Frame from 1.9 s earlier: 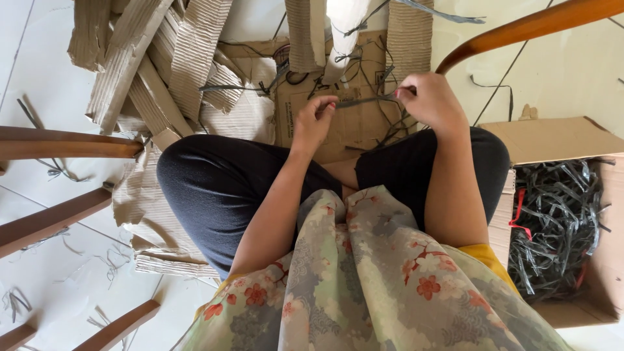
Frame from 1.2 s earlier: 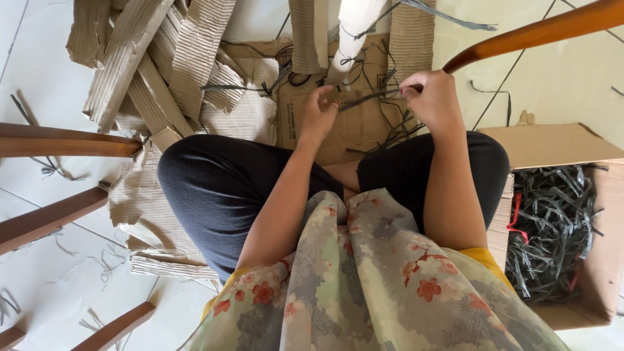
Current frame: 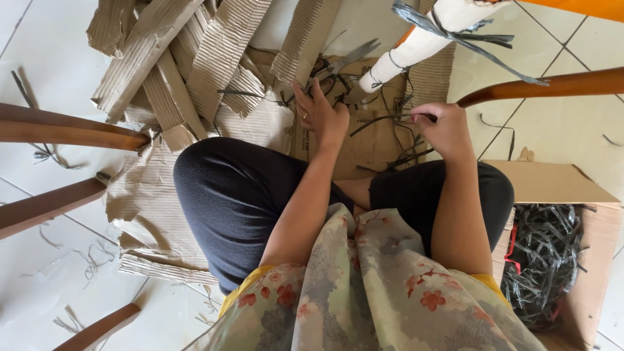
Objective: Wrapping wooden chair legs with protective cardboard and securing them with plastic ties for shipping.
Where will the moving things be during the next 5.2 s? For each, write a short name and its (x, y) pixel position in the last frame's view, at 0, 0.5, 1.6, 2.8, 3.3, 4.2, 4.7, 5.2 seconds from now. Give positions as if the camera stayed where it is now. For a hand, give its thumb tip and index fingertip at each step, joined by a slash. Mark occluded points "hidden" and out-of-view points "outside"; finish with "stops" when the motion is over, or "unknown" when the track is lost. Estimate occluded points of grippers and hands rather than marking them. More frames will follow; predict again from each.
dark plastic tie: (382, 118) (433, 82) (369, 87) (361, 117) (364, 110) (364, 108) (360, 103) (358, 101)
left hand: (337, 109)/(315, 80) (334, 108)/(325, 84) (316, 95)/(325, 95) (364, 133)/(361, 127) (360, 101)/(354, 98) (359, 108)/(356, 110) (357, 113)/(362, 98) (344, 106)/(346, 119)
right hand: (419, 117)/(411, 110) (445, 94)/(445, 85) (380, 92)/(375, 82) (363, 111)/(363, 110) (364, 116)/(364, 111) (369, 98)/(368, 100) (367, 100)/(363, 100) (374, 106)/(370, 100)

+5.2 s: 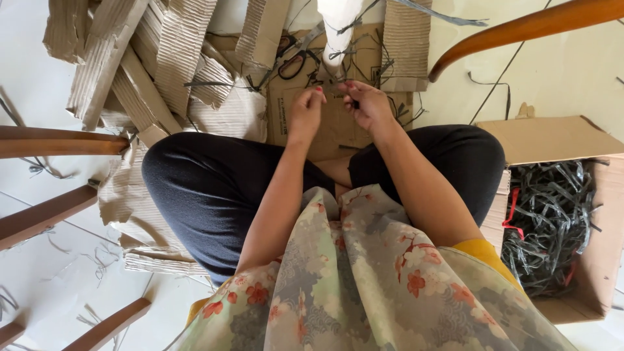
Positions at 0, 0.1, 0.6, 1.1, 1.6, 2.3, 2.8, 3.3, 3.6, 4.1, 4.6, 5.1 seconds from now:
dark plastic tie: (333, 83) (334, 84) (336, 78) (331, 75) (342, 69) (338, 79) (338, 82) (338, 85) (334, 86) (336, 75) (333, 73) (327, 74)
left hand: (318, 91)/(322, 105) (302, 84)/(312, 97) (288, 78)/(294, 84) (292, 82)/(302, 91) (331, 77)/(332, 78) (334, 78)/(333, 75) (337, 83)/(334, 78) (336, 83)/(335, 79) (332, 76)/(335, 79) (331, 76)/(334, 83) (328, 79)/(332, 84) (324, 80)/(317, 76)
right hand: (351, 87)/(348, 80) (350, 96)/(344, 90) (364, 83)/(355, 78) (364, 60)/(356, 48) (365, 65)/(361, 55) (350, 89)/(344, 84) (363, 69)/(372, 61) (343, 77)/(339, 80) (339, 85)/(337, 87) (338, 80)/(338, 80) (344, 73)/(348, 61) (338, 80)/(339, 67)

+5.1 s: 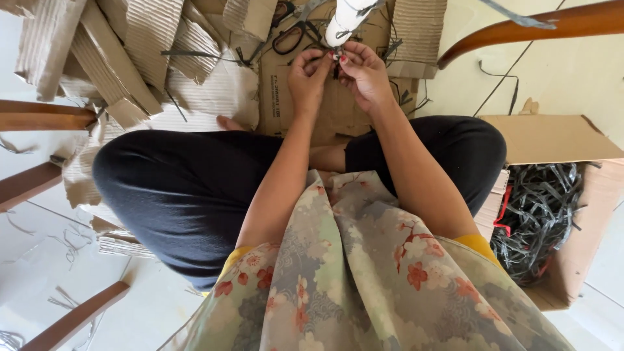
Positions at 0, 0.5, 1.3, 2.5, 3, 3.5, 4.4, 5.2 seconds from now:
dark plastic tie: (334, 57) (333, 52) (336, 49) (345, 44) (345, 44) (345, 44) (345, 44) hidden
long flat corrugated cardboard strip: (417, 33) (417, 33) (417, 33) (417, 33) (422, 23) (429, 10) (592, 67) outside
dark plastic tie: hidden hidden (399, 101) (388, 118) (375, 87) (370, 79) (604, 36) outside
left hand: (328, 60)/(320, 54) (328, 59)/(328, 53) (318, 53)/(321, 46) (376, 100)/(380, 83) (379, 97)/(382, 76) (372, 98)/(362, 62) outside outside
right hand: (343, 61)/(345, 46) (338, 64)/(341, 49) (365, 41)/(360, 37) (393, 106)/(399, 95) (399, 87)/(396, 77) (379, 89)/(376, 83) (573, 48)/(606, 37) outside

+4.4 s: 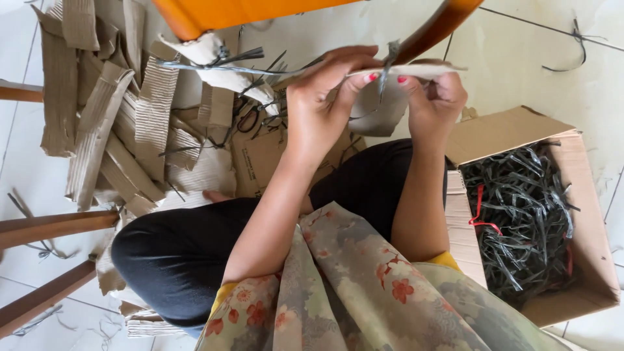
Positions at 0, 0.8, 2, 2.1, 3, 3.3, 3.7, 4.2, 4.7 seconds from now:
long flat corrugated cardboard strip: (395, 90) (436, 43) (255, 161) (251, 154) (234, 169) stops
dark plastic tie: (387, 70) (439, 24) (247, 162) (243, 153) (151, 198) (161, 189) hidden hidden hidden
wide creased corrugated cardboard strip: (127, 175) (127, 175) (127, 175) (127, 175) (132, 182) (139, 175) (161, 144) (237, 135) (358, 185)
left hand: (375, 77)/(377, 62) (427, 10)/outside (212, 176)/(203, 162) (189, 173)/(173, 158) (232, 183)/(234, 189) (213, 184)/(221, 194) (198, 178)/(191, 170) (289, 206)/(261, 167) (335, 220)/(345, 214)
right hand: (402, 78)/(415, 66) (435, 49)/(483, 45) (235, 169)/(236, 164) (240, 161)/(237, 159) (142, 217)/(166, 195) (162, 193)/(177, 187) (194, 149)/(200, 151) (286, 159)/(296, 168) (361, 197)/(366, 178)

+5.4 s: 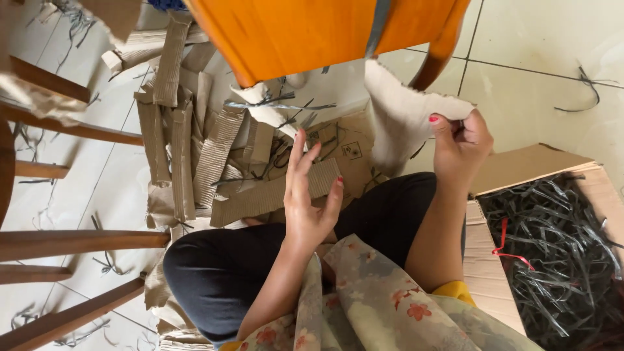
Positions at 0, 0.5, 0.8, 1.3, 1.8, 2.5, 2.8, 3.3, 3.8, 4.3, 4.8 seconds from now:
dark plastic tie: (421, 146) (401, 154) (391, 157) (348, 181) hidden hidden hidden (413, 142) (382, 157) (373, 138) (364, 174)
wide creased corrugated cardboard strip: (402, 115) (390, 103) (378, 118) (311, 162) (268, 196) (286, 193) (311, 185) (307, 178) (312, 179) (311, 175) (317, 180)
left hand: (335, 176)/(319, 144) (322, 154)/(246, 130) (295, 156)/(230, 129) (239, 159)/(171, 128) (214, 165)/(156, 122) (325, 177)/(300, 146) (353, 172)/(320, 136) (358, 164)/(326, 140) (364, 170)/(327, 138) (338, 162)/(340, 141) (324, 147)/(338, 129)
right hand: (429, 110)/(442, 110) (420, 89)/(436, 75) (422, 104)/(429, 84) (366, 142)/(373, 129) (329, 171)/(339, 156) (356, 159)/(375, 162) (368, 159)/(386, 165) (413, 151)/(421, 143) (367, 152)/(370, 153) (370, 129)/(369, 131) (369, 124)/(369, 123)

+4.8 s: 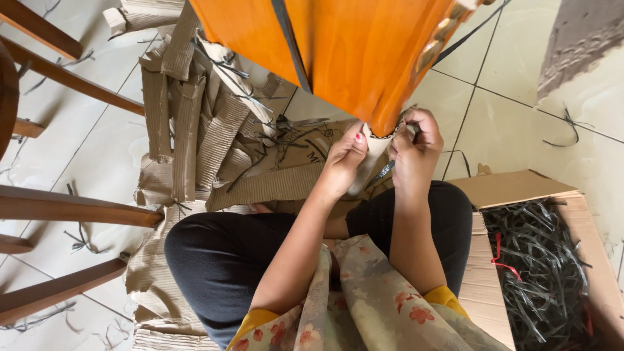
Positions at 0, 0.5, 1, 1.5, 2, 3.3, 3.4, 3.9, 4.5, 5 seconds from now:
dark plastic tie: (388, 168) (392, 171) (387, 168) (396, 167) (408, 130) (308, 140) (299, 155) (369, 164) (375, 159) (375, 161)
wide creased corrugated cardboard strip: (372, 154) (375, 157) (378, 150) (377, 147) (378, 146) (348, 161) (349, 161) (346, 163) (359, 151) (359, 151)
left hand: (363, 133)/(376, 120) (367, 131)/(379, 127) (367, 132)/(370, 106) (370, 136)/(367, 125) (371, 133)/(365, 124) (312, 138)/(322, 139) (300, 155)/(313, 163) (382, 185)/(387, 169) (390, 173)/(396, 186) (396, 197)/(398, 204)
right hand: (401, 122)/(403, 120) (395, 133)/(394, 117) (383, 132)/(385, 113) (403, 116)/(407, 118) (410, 112)/(405, 106) (360, 137)/(372, 134) (363, 137)/(374, 132) (356, 138)/(371, 130) (395, 159)/(390, 166) (380, 172)/(377, 178)

